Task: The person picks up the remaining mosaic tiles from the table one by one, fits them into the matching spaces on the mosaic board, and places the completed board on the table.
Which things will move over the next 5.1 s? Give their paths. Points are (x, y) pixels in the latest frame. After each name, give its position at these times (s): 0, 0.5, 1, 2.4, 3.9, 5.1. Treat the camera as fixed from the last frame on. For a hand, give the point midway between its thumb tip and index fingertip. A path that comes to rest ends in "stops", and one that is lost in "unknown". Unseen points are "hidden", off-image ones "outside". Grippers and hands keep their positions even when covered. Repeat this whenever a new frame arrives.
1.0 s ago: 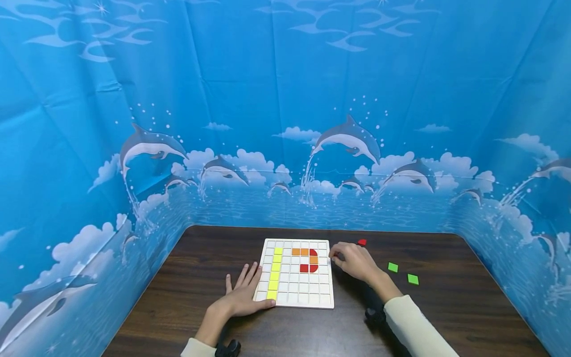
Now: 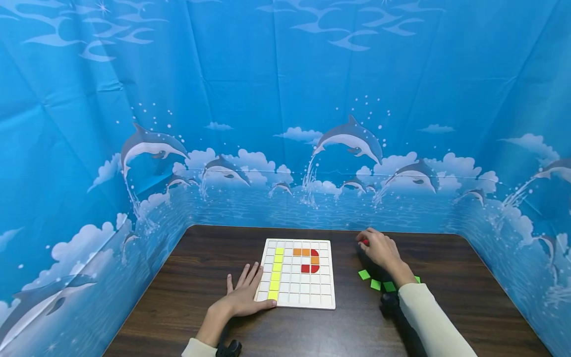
red quarter-circle tile: (365, 242) (363, 243) (362, 246) (344, 251) (312, 261) (296, 266)
right hand: (352, 243) (356, 246) (358, 249) (339, 253) (309, 264) (291, 268)

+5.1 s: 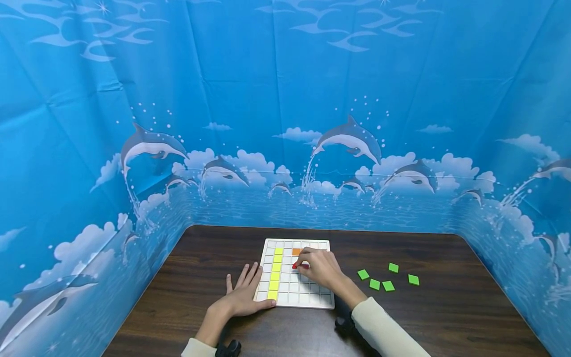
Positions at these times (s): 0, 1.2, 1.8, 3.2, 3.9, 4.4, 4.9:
right hand: (291, 268) (291, 273) (291, 274) (334, 273) (358, 278) stops

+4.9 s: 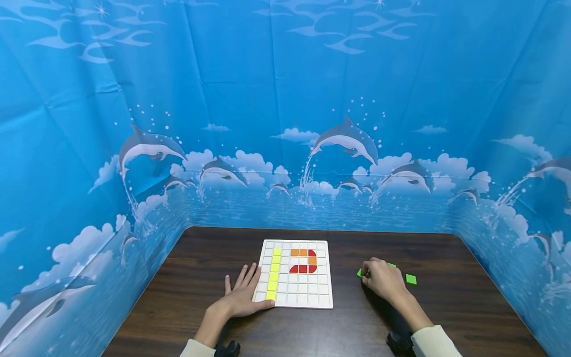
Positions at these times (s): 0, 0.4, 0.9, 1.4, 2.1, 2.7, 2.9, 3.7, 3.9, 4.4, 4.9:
green square tile: (360, 273) (360, 273) (359, 273) (350, 273) (334, 275) (319, 276) (313, 278) (297, 279) (294, 279) stops
right hand: (357, 279) (356, 278) (355, 279) (347, 279) (331, 281) (315, 281) (310, 281) (293, 282) (290, 282) stops

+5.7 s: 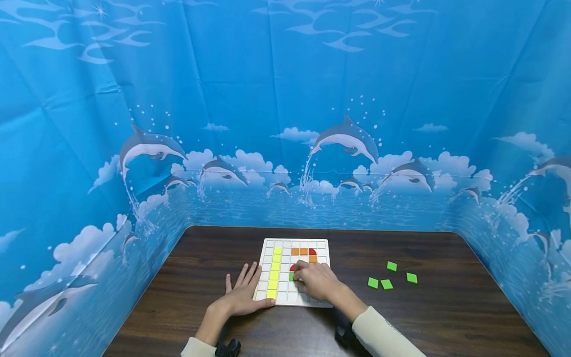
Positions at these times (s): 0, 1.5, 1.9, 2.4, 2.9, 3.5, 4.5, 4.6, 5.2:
green square tile: (373, 283) (373, 283) (372, 283) (372, 282) (371, 282) (371, 283) (365, 282) (363, 282) (352, 281)
right hand: (288, 283) (314, 275) (333, 274) (357, 276) (367, 288) (368, 289) (361, 288) (361, 288) (349, 287)

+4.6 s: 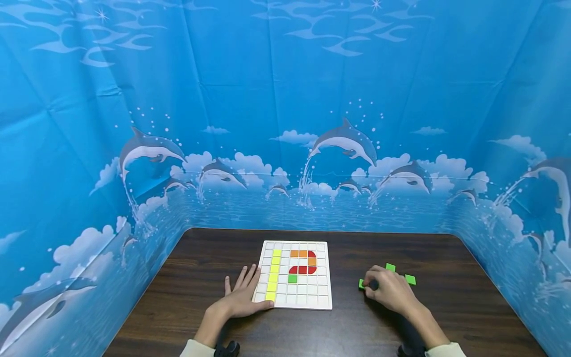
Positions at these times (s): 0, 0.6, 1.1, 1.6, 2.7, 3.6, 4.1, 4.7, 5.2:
green square tile: (362, 284) (351, 282) (341, 283) (330, 282) (304, 287) (293, 288) stops
right hand: (360, 290) (348, 289) (338, 289) (326, 288) (300, 292) (288, 290) (285, 295) stops

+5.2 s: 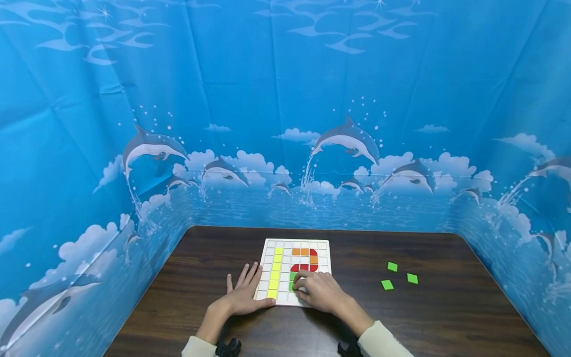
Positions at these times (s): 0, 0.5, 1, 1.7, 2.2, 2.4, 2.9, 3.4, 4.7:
right hand: (288, 293) (304, 288) (328, 283) (366, 283) (381, 288) (382, 291) (382, 293) (382, 293) (373, 293)

